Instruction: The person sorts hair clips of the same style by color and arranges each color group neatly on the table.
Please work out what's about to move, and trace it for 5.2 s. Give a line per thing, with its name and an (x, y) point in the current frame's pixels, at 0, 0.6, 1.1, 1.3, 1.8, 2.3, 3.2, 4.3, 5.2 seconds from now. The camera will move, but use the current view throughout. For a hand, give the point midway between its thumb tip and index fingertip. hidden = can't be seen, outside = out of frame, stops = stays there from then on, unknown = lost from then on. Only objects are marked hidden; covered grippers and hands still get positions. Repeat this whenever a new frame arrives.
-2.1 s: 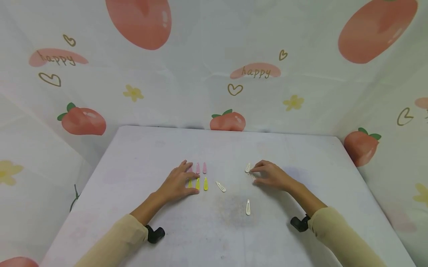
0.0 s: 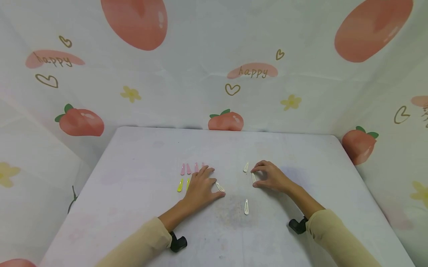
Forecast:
white hair clip: (246, 207) (246, 207) (246, 207) (246, 207) (246, 207) (247, 207) (224, 183) stops
left hand: (218, 189) (212, 184) (213, 184) (219, 186) (245, 207) (248, 210) (224, 186) (240, 171) (246, 168)

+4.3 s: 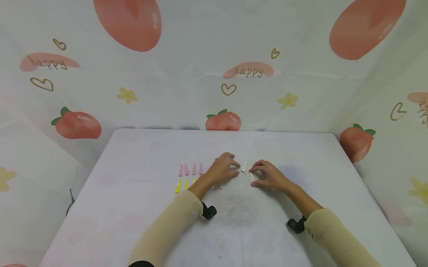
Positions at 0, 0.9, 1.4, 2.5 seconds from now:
white hair clip: (243, 167) (243, 166) (231, 177) (227, 182)
white hair clip: (251, 177) (251, 177) (251, 177) (235, 182)
left hand: (238, 171) (244, 168) (232, 178) (228, 184)
right hand: (249, 180) (249, 180) (249, 180) (232, 184)

